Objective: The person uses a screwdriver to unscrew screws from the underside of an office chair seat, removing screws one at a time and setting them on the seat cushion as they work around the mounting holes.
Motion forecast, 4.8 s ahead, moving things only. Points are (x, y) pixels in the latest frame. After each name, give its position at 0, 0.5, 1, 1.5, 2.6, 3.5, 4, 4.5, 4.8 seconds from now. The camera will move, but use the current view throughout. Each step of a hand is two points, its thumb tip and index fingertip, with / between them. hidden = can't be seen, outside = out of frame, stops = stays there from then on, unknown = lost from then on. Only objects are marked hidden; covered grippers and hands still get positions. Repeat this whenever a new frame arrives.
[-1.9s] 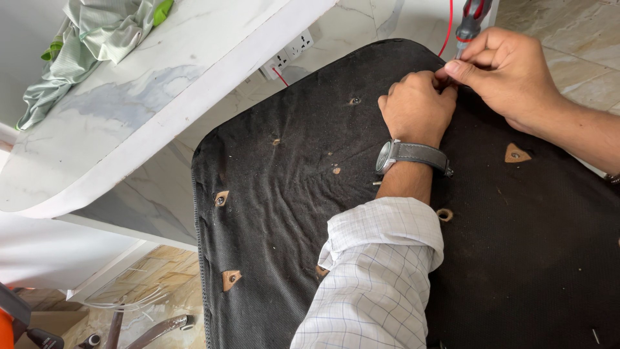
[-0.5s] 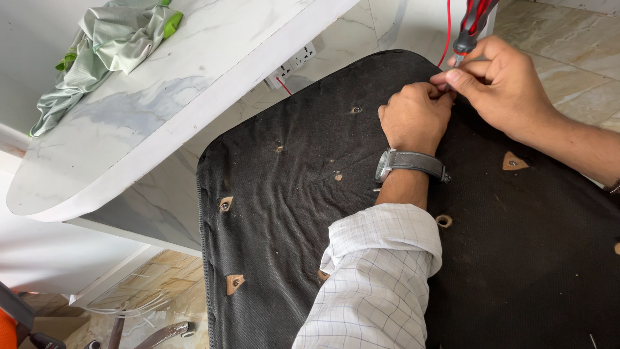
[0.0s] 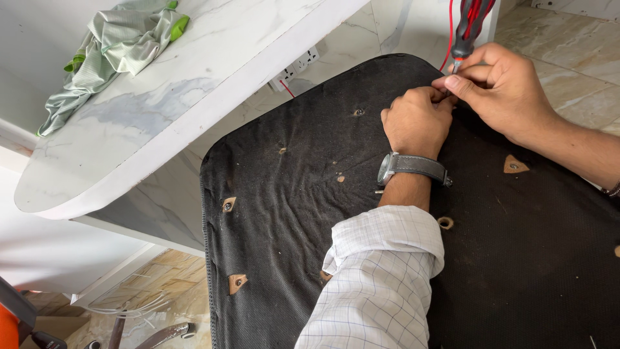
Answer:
red and grey screwdriver: (462, 48) (463, 44) (461, 49) (451, 56) (472, 42) (478, 60) (469, 60) (474, 52) (486, 40)
left hand: (454, 98)/(444, 101) (452, 98)/(444, 96) (450, 103)/(441, 100) (453, 104)/(440, 101) (453, 105)/(438, 104) (472, 110)/(458, 118) (472, 105)/(461, 97) (470, 105)/(461, 87) (471, 98)/(458, 78)
right hand: (455, 77)/(452, 79) (453, 77)/(446, 77) (452, 81)/(452, 81) (451, 83)/(446, 83) (453, 73)/(446, 81) (463, 93)/(463, 93) (464, 91)/(460, 91) (463, 92)/(471, 79) (471, 86)/(461, 84)

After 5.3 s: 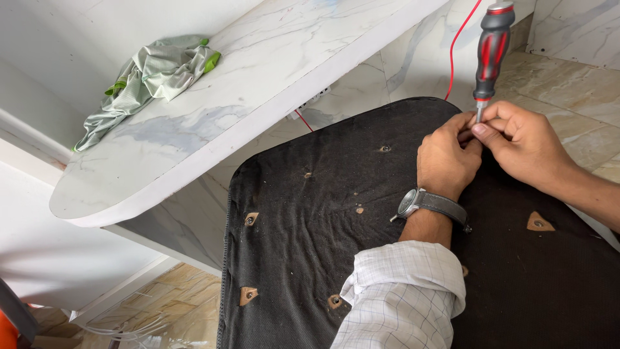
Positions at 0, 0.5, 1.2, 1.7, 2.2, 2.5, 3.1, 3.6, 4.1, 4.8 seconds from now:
red and grey screwdriver: (483, 91) (480, 97) (473, 93) (475, 93) (448, 111) (460, 100) (504, 95) (509, 90) (488, 93) (487, 92)
left hand: (479, 136)/(475, 116) (477, 138)/(473, 122) (478, 139)/(470, 126) (477, 138)/(470, 126) (475, 140)/(468, 135) (473, 132)/(467, 133) (474, 156)/(460, 146) (481, 152)/(469, 142) (481, 152)/(459, 145) (478, 153)/(460, 143)

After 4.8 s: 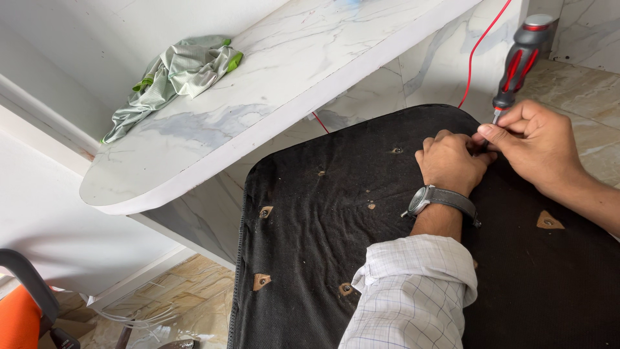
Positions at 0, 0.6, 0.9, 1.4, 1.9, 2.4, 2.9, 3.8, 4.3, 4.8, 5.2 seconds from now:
red and grey screwdriver: (505, 98) (492, 98) (487, 98) (505, 91) (488, 96) (497, 86) (494, 90) (502, 94) (540, 86) (549, 87) (546, 89)
left hand: (493, 158)/(475, 148) (497, 161)/(474, 149) (497, 162)/(475, 150) (491, 159)/(471, 147) (492, 160)/(471, 147) (494, 159)/(472, 147) (495, 158)/(473, 146) (500, 156)/(474, 148) (492, 150)/(483, 146) (495, 145)/(475, 137) (503, 153)/(482, 150)
right hand: (487, 126)/(493, 127) (486, 128)/(488, 129) (486, 129)/(483, 128) (489, 125)/(483, 126) (483, 127)/(479, 128) (487, 123)/(482, 124) (486, 126)/(480, 124) (490, 122)/(484, 126) (505, 110)/(503, 118) stops

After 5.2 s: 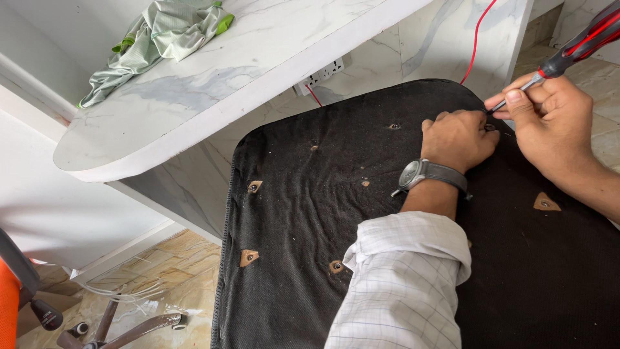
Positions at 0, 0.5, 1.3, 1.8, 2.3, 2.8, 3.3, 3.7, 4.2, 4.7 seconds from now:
red and grey screwdriver: (553, 67) (539, 61) (539, 65) (534, 64) (524, 68) (522, 66) (535, 61) (526, 64) (514, 65) (519, 68)
right hand: (510, 88)/(506, 98) (506, 92)/(506, 99) (506, 92)/(506, 98) (497, 98)/(505, 103) (498, 98)/(498, 96) (498, 99)/(498, 99) (505, 92)/(506, 95) (498, 97)/(506, 99) (498, 95)/(497, 94) (501, 92)/(498, 103)

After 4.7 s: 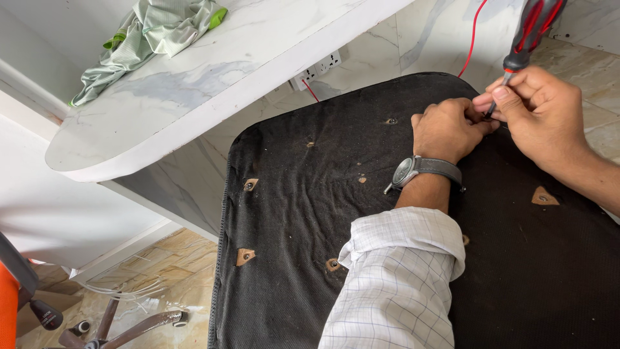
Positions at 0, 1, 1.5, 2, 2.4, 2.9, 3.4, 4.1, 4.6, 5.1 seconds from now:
red and grey screwdriver: (516, 60) (518, 67) (501, 63) (523, 51) (534, 57) (533, 58) (551, 53) (520, 74) (465, 64) (438, 75)
dark metal screw: (486, 117) (485, 116) (489, 119) (488, 117) (486, 116) (486, 114) (486, 114) (402, 134) (345, 147) (345, 147)
left hand: (497, 129)/(480, 121) (496, 129)/(478, 123) (492, 130)/(483, 121) (493, 131)/(481, 124) (497, 127)/(482, 125) (496, 128)/(479, 125) (499, 126)/(479, 128) (355, 149)/(352, 147) (384, 122)/(376, 115) (402, 120)/(399, 109)
right hand: (498, 85)/(495, 97) (496, 90)/(499, 95) (496, 89)/(504, 89) (500, 88)/(496, 94) (510, 84)/(513, 89) (501, 84)/(509, 94) (508, 82)/(516, 90) (475, 95)/(473, 103) (428, 69)/(431, 75) (411, 89)/(411, 93)

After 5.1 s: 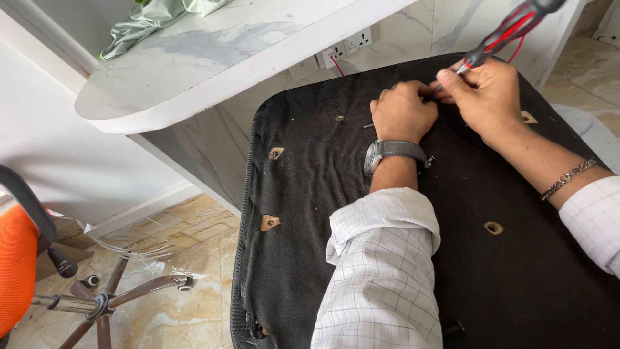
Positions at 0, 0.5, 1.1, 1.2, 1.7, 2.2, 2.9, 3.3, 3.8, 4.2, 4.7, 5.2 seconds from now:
red and grey screwdriver: (476, 58) (457, 50) (466, 40) (463, 38) (438, 47) (441, 45) (440, 44) (434, 48) (445, 44) (436, 44) (443, 44) (438, 50)
left hand: (429, 104)/(427, 94) (429, 99)/(423, 96) (440, 99)/(431, 103) (439, 99)/(431, 102) (432, 98)/(423, 102) (429, 102)/(422, 102) (427, 98)/(419, 101) (425, 98)/(418, 102) (428, 97)/(420, 102) (426, 94)/(419, 101) (428, 100)/(420, 102) (424, 96)/(410, 96)
right hand: (445, 72)/(444, 76) (430, 73)/(437, 79) (439, 64)/(451, 71) (439, 65)/(449, 71) (428, 76)/(437, 81) (427, 75)/(437, 81) (431, 73)/(433, 78) (426, 76)/(432, 79) (429, 75)/(436, 76) (427, 77)/(430, 75) stops

